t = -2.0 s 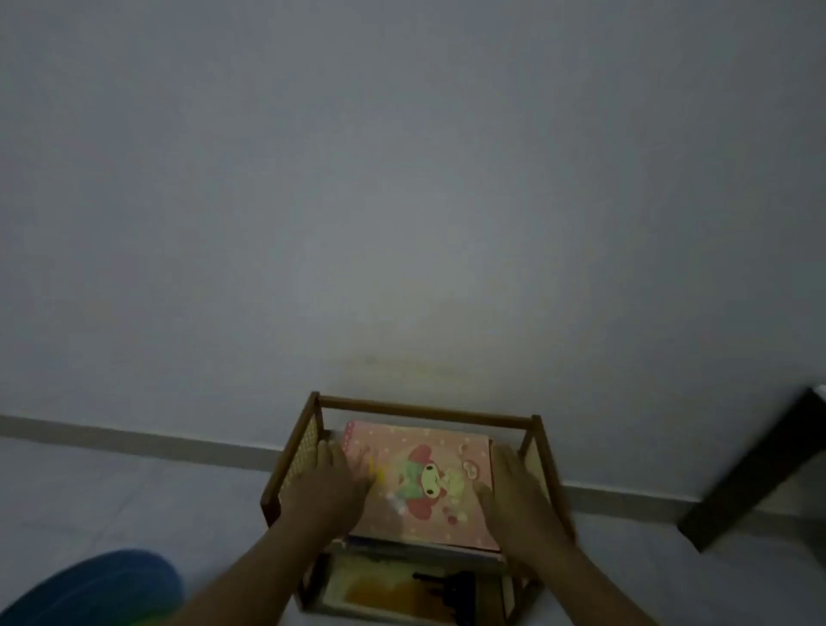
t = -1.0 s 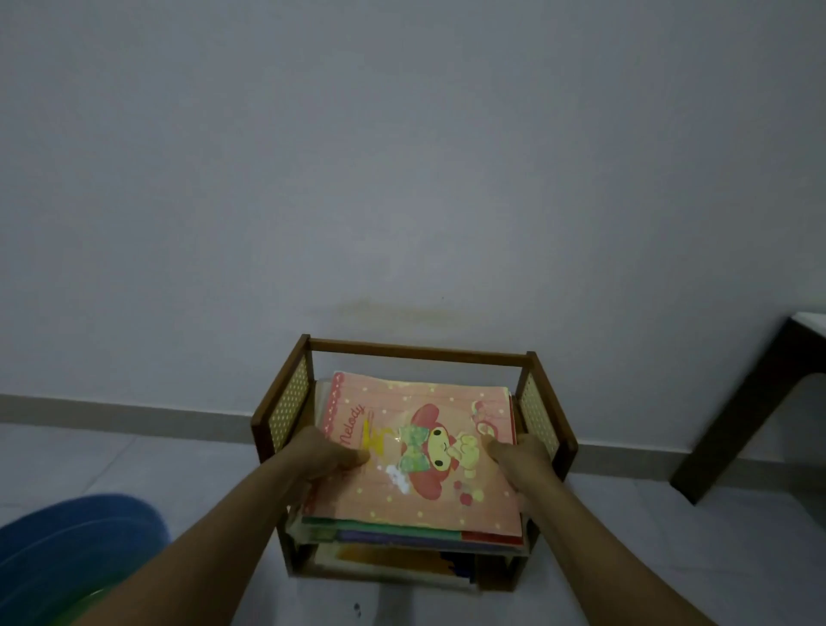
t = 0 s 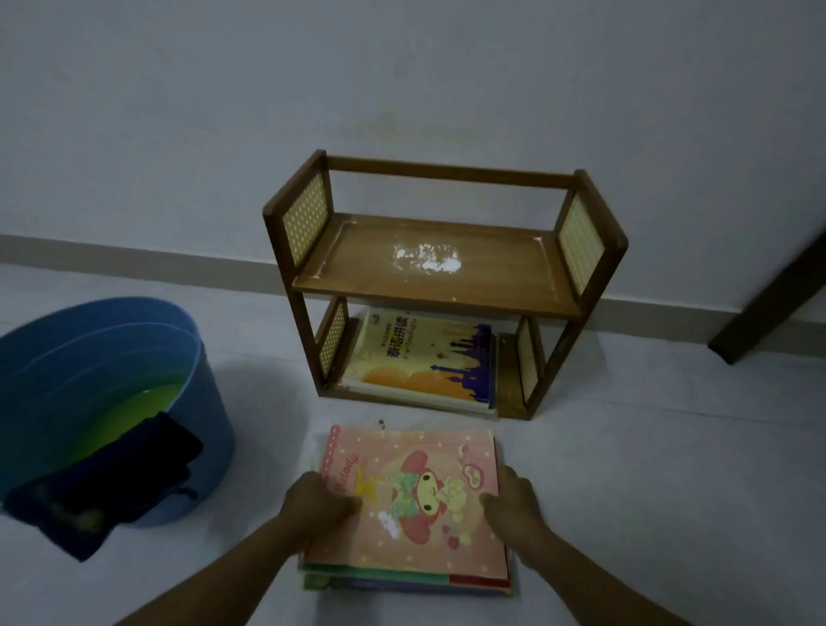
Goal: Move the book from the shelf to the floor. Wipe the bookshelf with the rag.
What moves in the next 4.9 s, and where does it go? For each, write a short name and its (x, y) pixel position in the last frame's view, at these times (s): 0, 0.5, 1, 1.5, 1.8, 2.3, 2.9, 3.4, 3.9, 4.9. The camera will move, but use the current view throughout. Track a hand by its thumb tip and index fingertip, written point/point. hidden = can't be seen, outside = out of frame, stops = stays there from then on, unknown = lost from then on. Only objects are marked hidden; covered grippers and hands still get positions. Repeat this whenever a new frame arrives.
stack of books with pink cartoon cover: (408, 503) (400, 533) (400, 533) (400, 533) (400, 533) (400, 533) (400, 533) hidden hidden hidden
yellow Thai textbook: (421, 359) (421, 359) (425, 362) (425, 391) (413, 465) (413, 448) stops
dark blue rag: (106, 483) (106, 483) (106, 483) (106, 483) (106, 483) (106, 483) (194, 391) (468, 212) (365, 255) (482, 247)
left hand: (360, 498)/(337, 494) (377, 390)/(367, 389) unknown
right hand: (487, 494)/(484, 479) (474, 387)/(476, 368) (470, 359)/(478, 377) (487, 394)/(491, 401) (478, 461)/(487, 472) (364, 413)/(379, 360) (164, 435)/(172, 343) (460, 230)/(473, 194) (344, 261)/(353, 224) (466, 251)/(489, 228)

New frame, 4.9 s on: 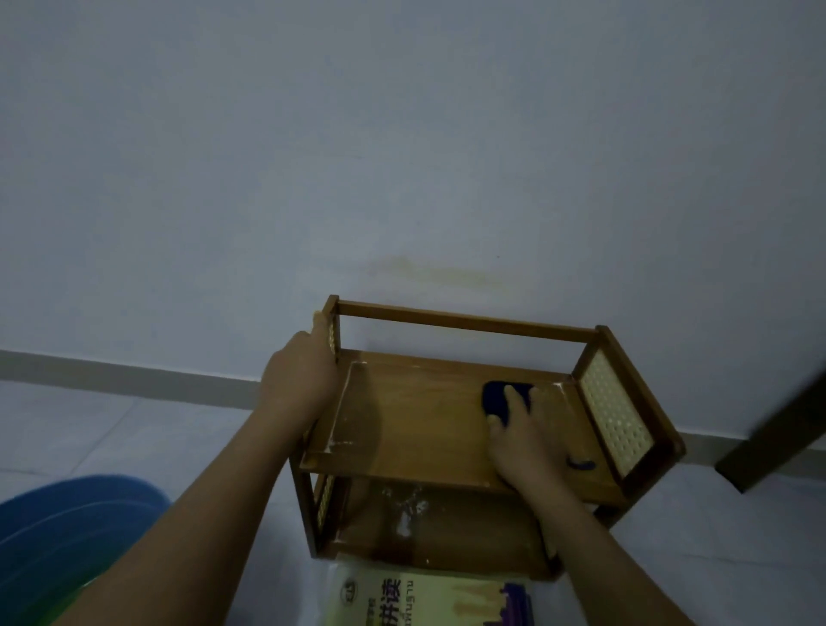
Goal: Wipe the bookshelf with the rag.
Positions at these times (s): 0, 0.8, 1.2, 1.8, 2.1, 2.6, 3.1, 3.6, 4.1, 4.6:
dark blue rag: (506, 400) (426, 368) (432, 361) (544, 439) (537, 373) (335, 437) (327, 427) (433, 285) (538, 320) (384, 558)
left hand: (333, 357)/(319, 301) (325, 359)/(316, 300) (326, 359)/(317, 300) (316, 360)/(315, 303) (318, 361)/(321, 304) (325, 359)/(318, 303) (328, 360)/(317, 301) (321, 355)/(314, 296) (322, 352)/(323, 300) (323, 496)/(317, 470)
right hand: (493, 411)/(513, 381) (427, 379)/(429, 351) (417, 370)/(430, 349) (536, 456)/(543, 416) (529, 382)/(544, 359) (353, 459)/(345, 412) (328, 461)/(321, 409) (432, 311)/(439, 269) (555, 353)/(549, 305) (413, 611)/(372, 575)

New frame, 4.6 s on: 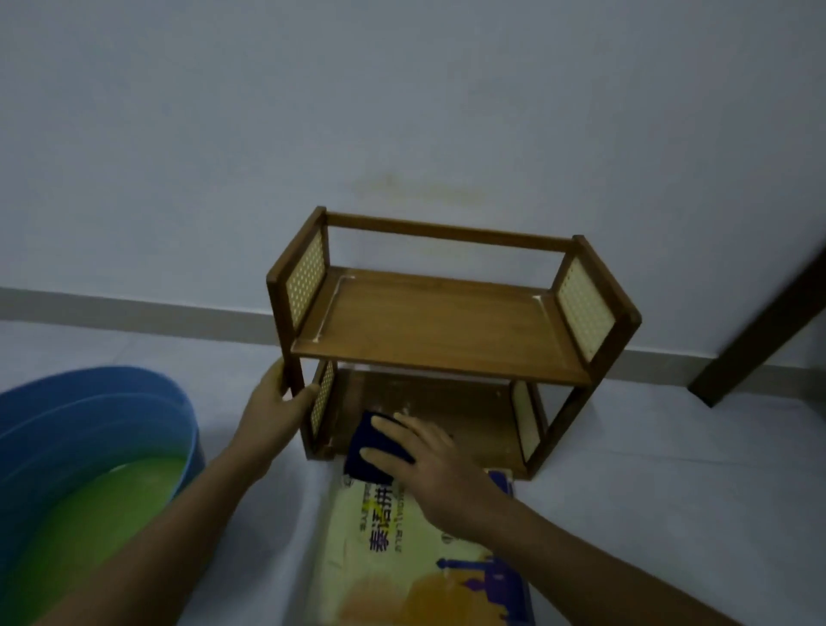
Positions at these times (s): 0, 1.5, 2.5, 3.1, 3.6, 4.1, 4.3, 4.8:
dark blue rag: (377, 448) (414, 436) (478, 394) (374, 438) (482, 447) (368, 423) (482, 394) (436, 395)
left hand: (318, 382)/(312, 362) (312, 415)/(311, 394) (312, 415)/(314, 396) (316, 422)/(316, 403) stops
right hand: (403, 478)/(365, 444) (422, 446)/(404, 422) (469, 400)/(477, 384) (329, 454)/(325, 454) (500, 457)/(481, 434) (379, 434)/(362, 415) (471, 403)/(489, 384) (449, 410)/(438, 381)

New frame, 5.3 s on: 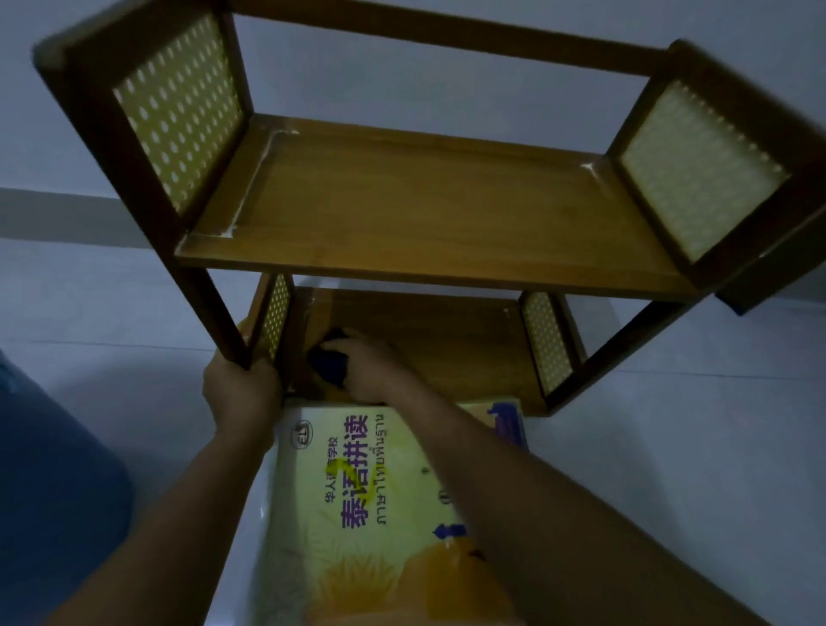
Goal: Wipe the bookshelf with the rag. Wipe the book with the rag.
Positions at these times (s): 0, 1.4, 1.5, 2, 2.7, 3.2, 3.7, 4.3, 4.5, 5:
yellow Thai textbook: (400, 516) (400, 516) (400, 516) (400, 516) (400, 516) (400, 516) (400, 516) (400, 516) (400, 516) (419, 485)
dark blue rag: (329, 358) (457, 451) (452, 448) (338, 463) (336, 450) (472, 442) (388, 428) (411, 573) (501, 481) (600, 512)
left hand: (259, 352)/(252, 324) outside/(269, 495) outside/(275, 488) outside/(256, 484) outside/(250, 488) (371, 623)/(282, 461) outside/(277, 477) (366, 625)/(276, 468) outside/(359, 497) (368, 596)/(385, 541)
right hand: (344, 374)/(324, 343) (460, 469)/(442, 417) (453, 473)/(440, 411) (358, 483)/(331, 420) (365, 459)/(322, 410) (475, 458)/(457, 407) (399, 460)/(377, 394) (429, 580)/(389, 526) (505, 499)/(489, 447) (592, 480)/(586, 443)

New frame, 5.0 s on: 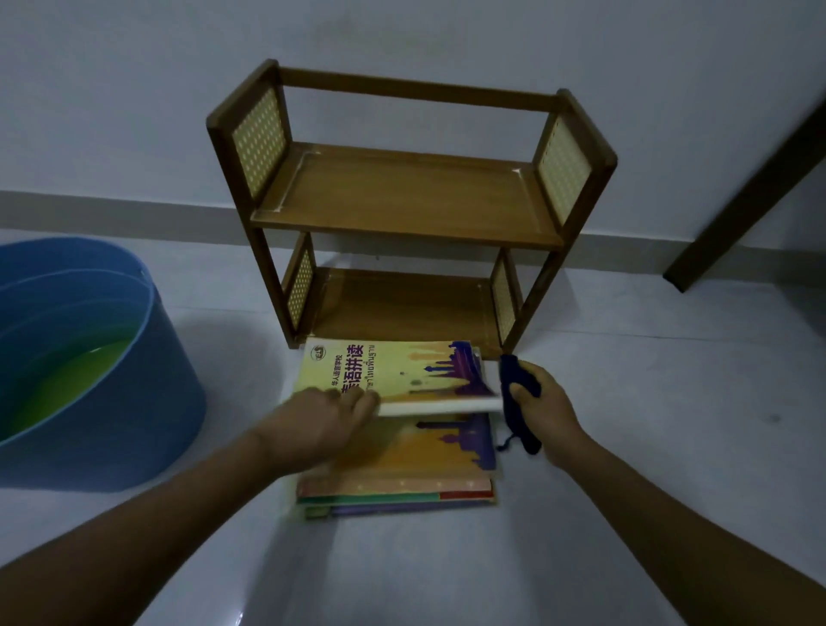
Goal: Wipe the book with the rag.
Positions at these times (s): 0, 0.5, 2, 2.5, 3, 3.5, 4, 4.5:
yellow Thai textbook: (394, 381) (384, 428) (380, 431) (366, 416) (399, 327) (514, 399) (619, 447) (615, 441)
dark blue rag: (519, 403) (533, 400) (506, 415) (526, 443) (526, 443) (526, 443) (526, 443) (518, 412)
left hand: (357, 435)/(368, 401) (333, 386)/(346, 397) (330, 426)/(303, 396) (306, 390)/(305, 390) (351, 347)/(346, 332) (470, 384)/(464, 363) (580, 402)/(573, 374) (371, 433)/(337, 360)
right hand: (515, 384)/(516, 363) (535, 378)/(536, 362) (486, 426)/(497, 394) (424, 453)/(403, 423) (481, 291)/(472, 264) (587, 383)/(598, 349) (664, 423)/(660, 402) (517, 431)/(506, 396)

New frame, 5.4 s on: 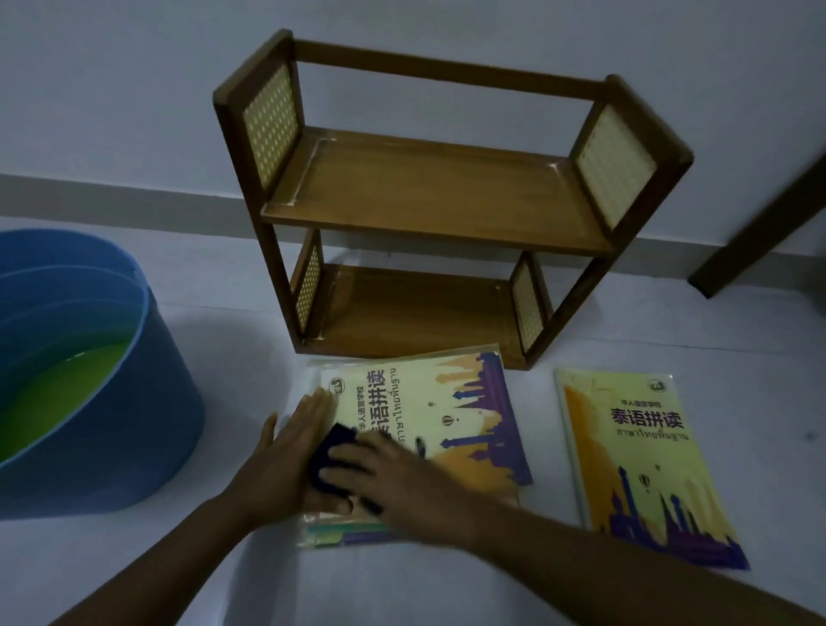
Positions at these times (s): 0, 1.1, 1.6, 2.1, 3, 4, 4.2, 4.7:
yellow textbook in clear plastic sleeve: (416, 432) (416, 432) (471, 351) (394, 456) (396, 467) stops
dark blue rag: (338, 462) (590, 450) (590, 450) (590, 450) (430, 478) (324, 426) (382, 422) (446, 513)
left hand: (356, 500)/(326, 390) (372, 500)/(341, 392) (420, 377)/(424, 359) (353, 446)/(331, 457) (340, 488)/(333, 389) (304, 391)/(306, 366) (304, 400)/(307, 372) (303, 482)/(316, 416)
right hand: (360, 499)/(321, 469) (531, 497)/(497, 444) (537, 374)/(563, 314) (440, 393)/(450, 370) (448, 501)/(430, 450) (339, 453)/(313, 420) (398, 430)/(376, 390) (455, 511)/(425, 474)

